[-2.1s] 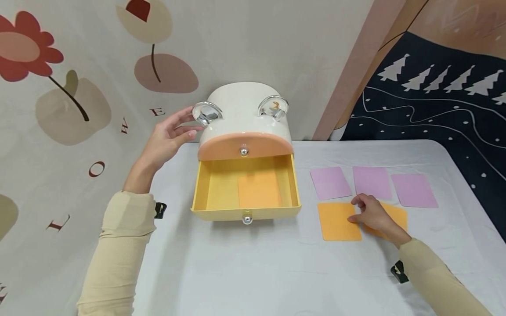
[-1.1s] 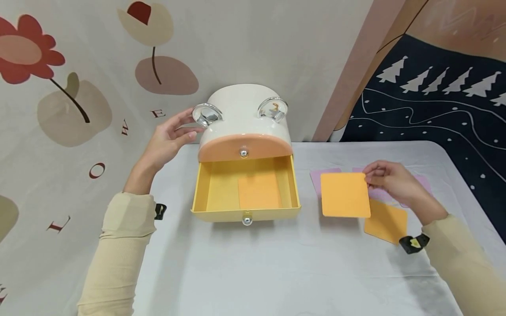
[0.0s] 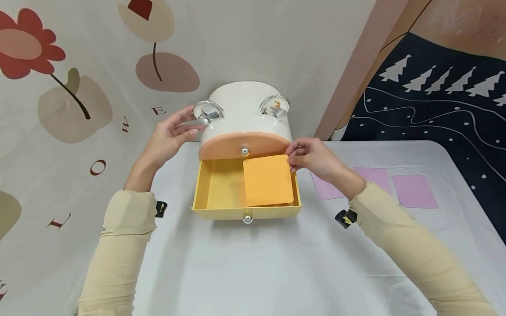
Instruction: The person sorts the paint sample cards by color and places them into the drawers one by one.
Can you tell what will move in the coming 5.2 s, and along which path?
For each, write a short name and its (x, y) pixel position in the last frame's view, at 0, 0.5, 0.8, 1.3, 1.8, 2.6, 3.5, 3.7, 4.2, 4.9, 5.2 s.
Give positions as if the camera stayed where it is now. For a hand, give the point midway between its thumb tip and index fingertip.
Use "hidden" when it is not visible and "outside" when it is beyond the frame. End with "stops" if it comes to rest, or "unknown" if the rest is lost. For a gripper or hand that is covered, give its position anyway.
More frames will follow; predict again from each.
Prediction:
orange paint sample card: (268, 181) (264, 190) (264, 190) (264, 190) (264, 190) (264, 190) (264, 190) (264, 190) (264, 190) (264, 190) hidden
orange paint sample card: (385, 225) (385, 225) (385, 225) (385, 225) (385, 225) (388, 222) (384, 224) (382, 217) (364, 177) (286, 172) (270, 182)
right hand: (280, 158) (287, 165) (306, 162) (345, 168) (380, 189) (397, 217) (400, 213) (400, 203) (382, 158) (300, 148) (282, 158)

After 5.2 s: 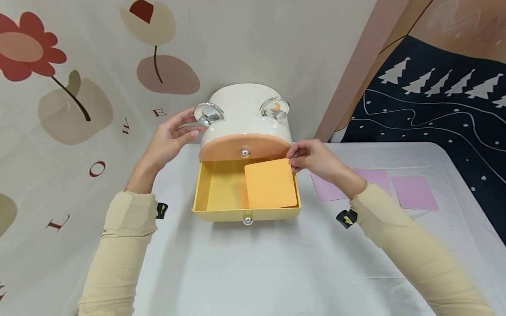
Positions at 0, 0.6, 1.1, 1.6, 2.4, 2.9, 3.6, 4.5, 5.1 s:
yellow drawer: (247, 190) (247, 190) (247, 190) (247, 190) (247, 179) (247, 170) (248, 166) stops
right hand: (282, 160) (290, 164) (272, 197) (253, 235) (251, 212) (252, 183) (249, 190) (245, 189) (246, 205)

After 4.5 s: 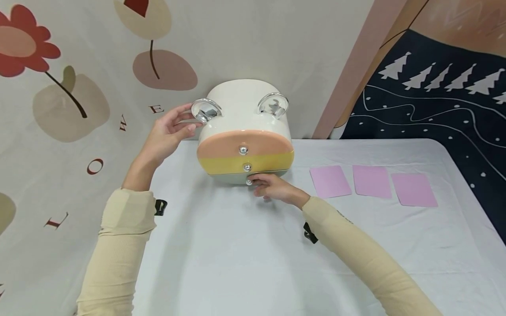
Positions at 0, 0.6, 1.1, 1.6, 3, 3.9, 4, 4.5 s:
green drawer: (247, 179) (248, 185) (247, 195) stops
right hand: (243, 187) (244, 203) (246, 228) (248, 238) (330, 170) (331, 176) (332, 176) (328, 178)

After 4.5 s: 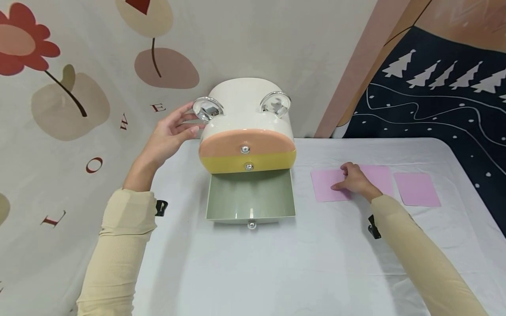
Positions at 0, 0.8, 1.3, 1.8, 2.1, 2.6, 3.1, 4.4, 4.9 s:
pink paint sample card: (330, 185) (330, 187) (329, 192) (330, 182) (302, 185) (270, 194) (256, 203) stops
pink paint sample card: (379, 178) (379, 178) (379, 178) (379, 178) (379, 178) (379, 178) (379, 178) (379, 178) (364, 183)
right hand: (330, 178) (332, 180) (338, 180) (342, 166) (312, 166) (279, 174) (279, 177) (373, 172) (364, 176)

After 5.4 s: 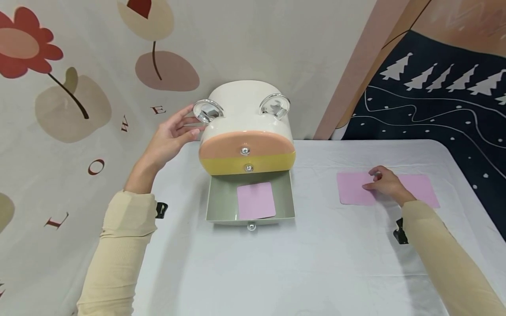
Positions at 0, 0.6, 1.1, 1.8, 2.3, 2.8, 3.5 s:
pink paint sample card: (356, 189) (350, 199) (347, 183) (289, 188) (268, 193) (253, 201) (253, 201)
right hand: (360, 180) (359, 186) (360, 167) (300, 168) (279, 175) (280, 176) (321, 168)

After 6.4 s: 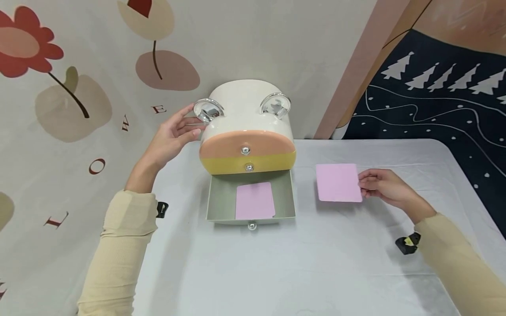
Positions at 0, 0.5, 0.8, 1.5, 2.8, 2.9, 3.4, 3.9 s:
green drawer: (251, 198) (251, 198) (251, 198) (251, 198) (250, 196) (250, 193) (251, 183) (250, 180)
pink paint sample card: (339, 183) (296, 191) (278, 191) (255, 196) (255, 196) (255, 196) (255, 196) hidden
right hand: (352, 182) (309, 188) (291, 188) (276, 193) (250, 230) (251, 224) (253, 197) (251, 187)

